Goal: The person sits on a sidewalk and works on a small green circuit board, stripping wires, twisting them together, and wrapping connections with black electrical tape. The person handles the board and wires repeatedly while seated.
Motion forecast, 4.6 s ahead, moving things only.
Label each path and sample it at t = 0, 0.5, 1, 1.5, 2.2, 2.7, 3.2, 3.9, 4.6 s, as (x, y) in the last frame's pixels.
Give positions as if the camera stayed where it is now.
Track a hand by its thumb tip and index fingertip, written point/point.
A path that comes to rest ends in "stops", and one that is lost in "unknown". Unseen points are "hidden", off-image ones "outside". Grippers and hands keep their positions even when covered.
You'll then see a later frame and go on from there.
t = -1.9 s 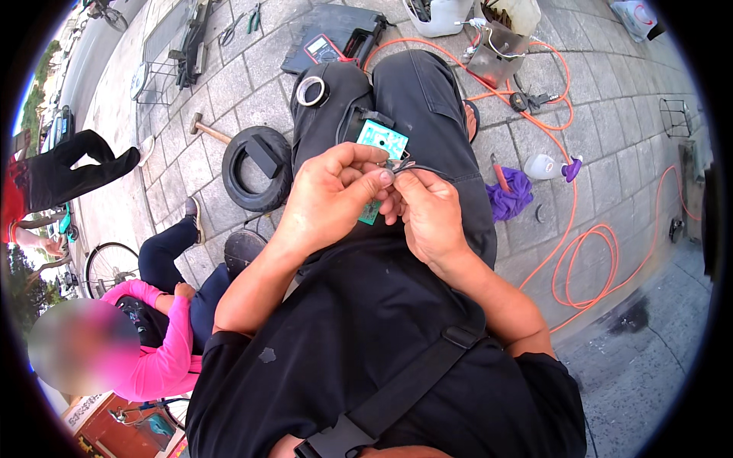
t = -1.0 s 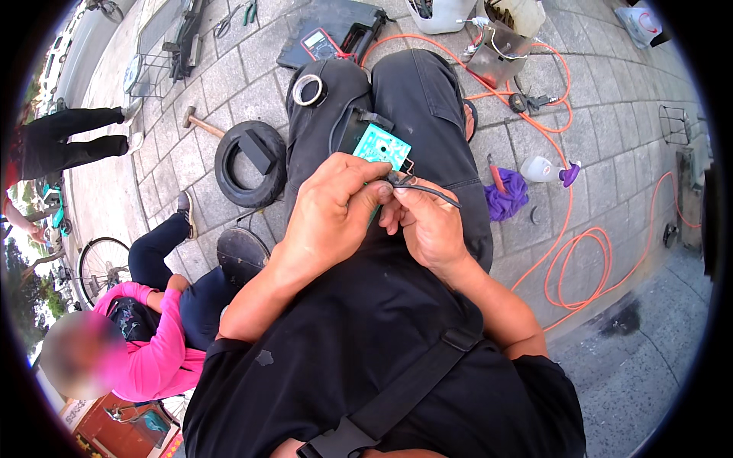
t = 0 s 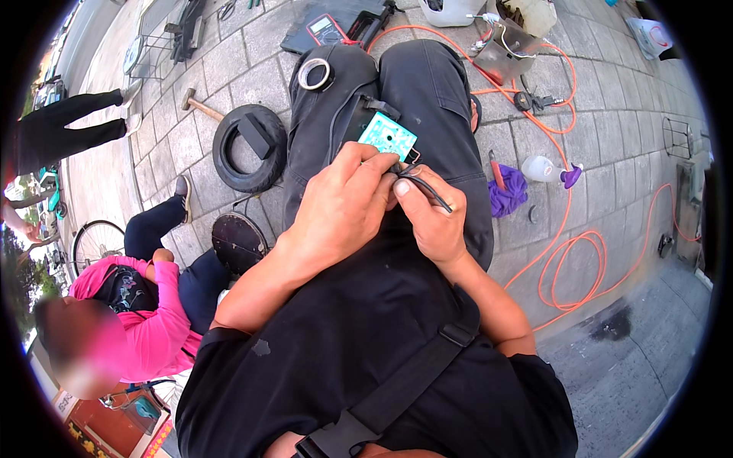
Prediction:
green circuit board: (384, 142) (384, 143) (382, 138) (376, 145) (375, 153) stops
black wire: (412, 177) (407, 171) (407, 158) (402, 161) (400, 161) (393, 164) (395, 160) (396, 156) (391, 161)
left hand: (384, 180)/(392, 159) (380, 179)/(389, 163) (387, 172)/(389, 160) (381, 191)/(392, 154) (372, 184)/(376, 171) (375, 187)/(371, 158) (371, 181)/(374, 165) (376, 192)/(375, 178) (367, 180)/(366, 169)
right hand: (400, 183)/(392, 185) (402, 180)/(387, 186) (405, 166)/(389, 180) (410, 157)/(391, 164) (410, 157)/(393, 158) (408, 153)/(391, 157) (403, 163)/(393, 172) (404, 158)/(399, 175) (398, 162)/(387, 170)

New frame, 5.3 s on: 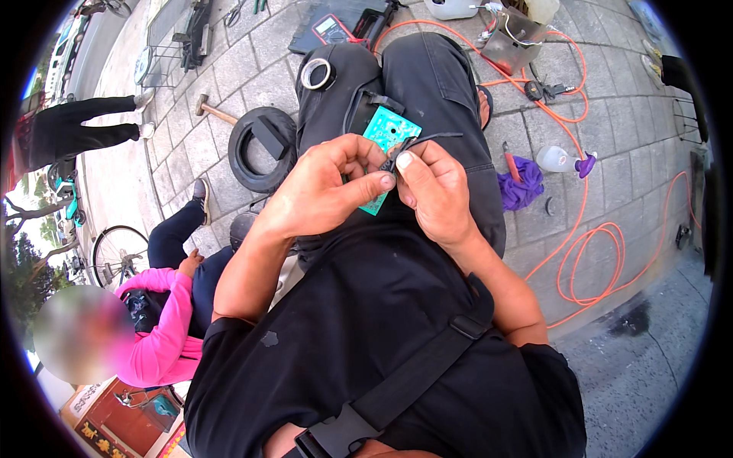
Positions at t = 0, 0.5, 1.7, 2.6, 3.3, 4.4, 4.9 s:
green circuit board: (384, 149) (382, 152) (380, 142) (385, 143) (386, 145) (390, 137) (395, 136)
black wire: (400, 152) (398, 153) (399, 148) (403, 147) (406, 154) (404, 155) (413, 158)
left hand: (386, 181)/(378, 169) (381, 166)/(379, 168) (379, 167)/(380, 171) (381, 162)/(381, 167) (386, 157)/(386, 165) (381, 168)/(383, 158) (389, 173)/(388, 161)
right hand: (405, 157)/(399, 171) (401, 162)/(392, 167) (394, 171)/(383, 158) (401, 160)/(393, 163) (398, 176)/(393, 166) (406, 171)/(402, 173) (405, 171)/(405, 177)

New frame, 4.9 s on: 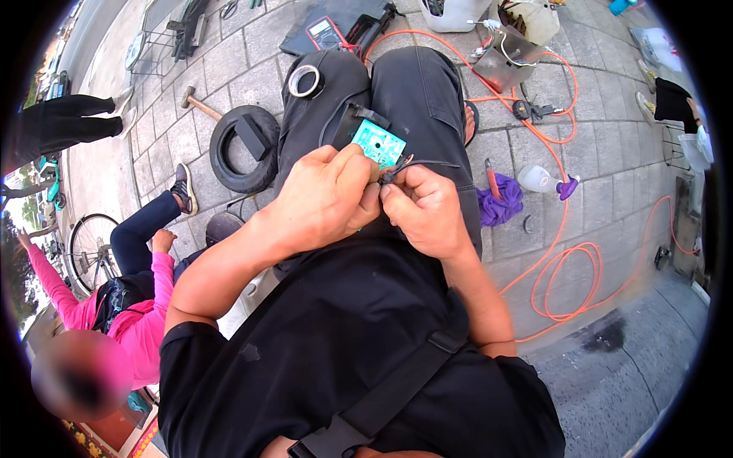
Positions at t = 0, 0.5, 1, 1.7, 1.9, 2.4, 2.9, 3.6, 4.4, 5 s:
green circuit board: (376, 151) (369, 164) (365, 174) (363, 174) (362, 173) (361, 174) (362, 174) (353, 177) (350, 177) (357, 171)
black wire: (392, 175) (394, 171) (386, 156) (378, 169) (377, 168) (375, 164) (373, 169) (375, 172) (360, 177) (362, 176)
left hand: (366, 188)/(366, 177) (367, 189)/(369, 175) (361, 169)/(371, 154) (361, 172)/(365, 163) (364, 171)/(370, 158) (361, 179)/(365, 158) (357, 164)/(353, 167) (361, 166)/(357, 177) (346, 182)/(341, 183) (337, 175)/(338, 168)
right hand: (383, 187)/(382, 193) (391, 181)/(387, 194) (386, 169)/(379, 183) (387, 183)/(389, 158) (386, 182)/(386, 158) (389, 178)/(389, 155) (386, 182)/(381, 165) (378, 183)/(373, 164) (374, 187)/(366, 169) (382, 187)/(370, 167)

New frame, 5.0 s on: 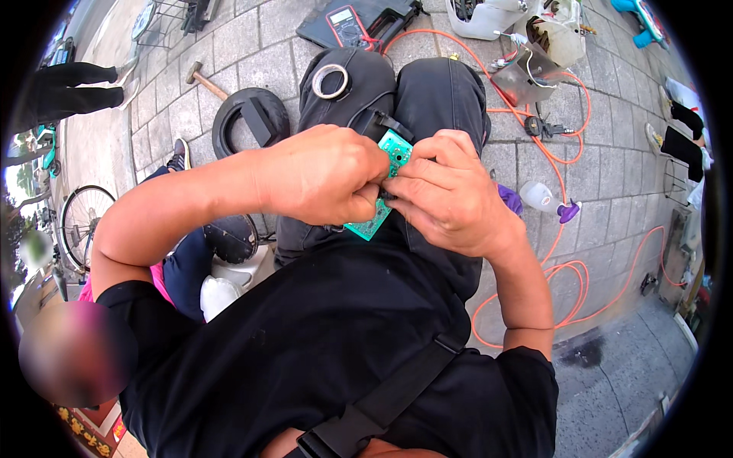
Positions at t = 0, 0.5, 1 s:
left hand: (359, 188)/(361, 180) (356, 182)/(367, 174) (365, 189)/(374, 172)

